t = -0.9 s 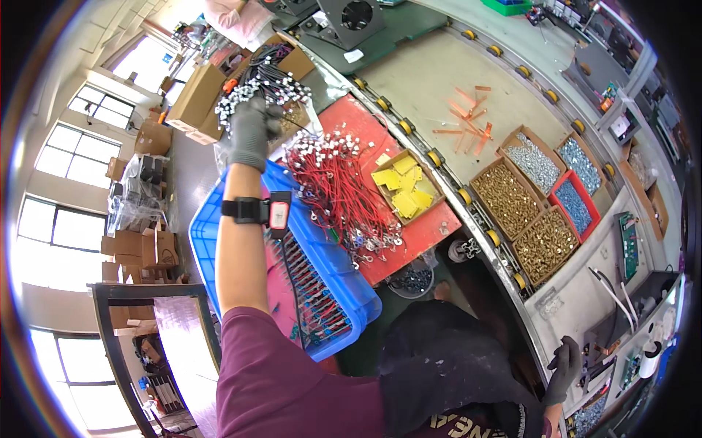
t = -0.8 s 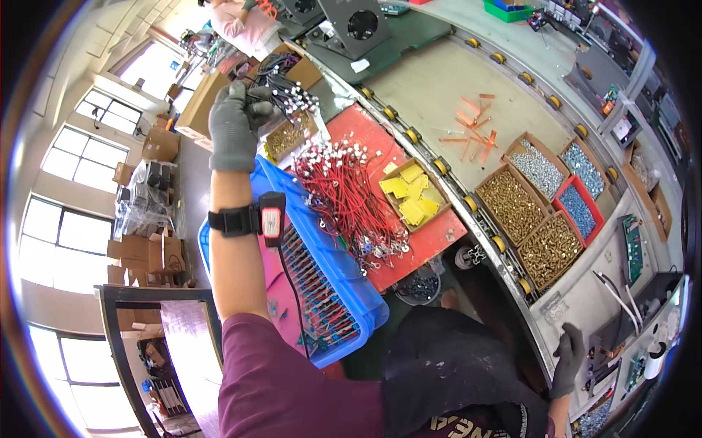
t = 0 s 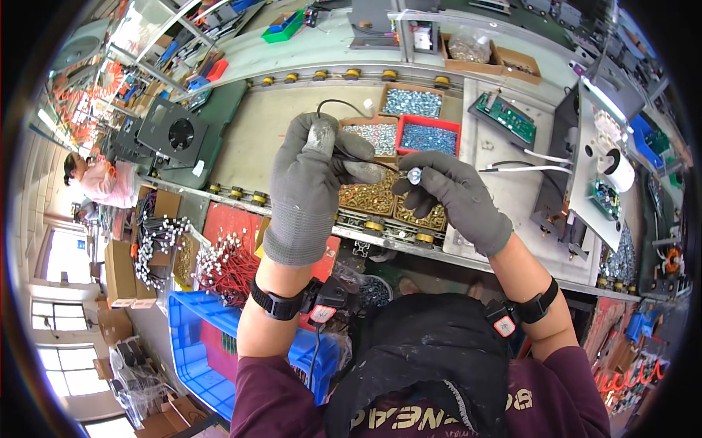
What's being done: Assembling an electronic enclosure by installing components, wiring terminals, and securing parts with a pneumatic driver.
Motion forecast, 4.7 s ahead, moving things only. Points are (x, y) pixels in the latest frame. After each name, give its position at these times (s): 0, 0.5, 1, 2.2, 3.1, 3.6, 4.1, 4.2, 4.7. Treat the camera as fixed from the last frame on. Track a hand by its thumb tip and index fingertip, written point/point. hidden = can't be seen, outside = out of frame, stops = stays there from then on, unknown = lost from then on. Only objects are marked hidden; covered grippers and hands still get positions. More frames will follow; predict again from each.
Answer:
black wire with ring terminal: (336, 151) (463, 164) (559, 240) (556, 261) (541, 230) (548, 230) (561, 253) stops
silver bolt with washer: (415, 175) (500, 199) (571, 267) (581, 281) (578, 257) (576, 245) (578, 247) (572, 247) hidden
left hand: (317, 123)/(343, 128) (464, 136)/(476, 145) (568, 236)/(565, 236) (559, 261)/(558, 261) (570, 232)/(565, 235) (574, 228)/(568, 234) (566, 237)/(556, 234) (571, 238)/(562, 238) (561, 226)/(568, 221)
right hand: (424, 176)/(403, 166) (512, 190)/(495, 190) (576, 266)/(567, 262) (586, 279)/(575, 277) (576, 248)/(573, 241) (579, 255)/(577, 245) (578, 252)/(577, 244) (573, 252)/(572, 244) (572, 253)/(578, 241)

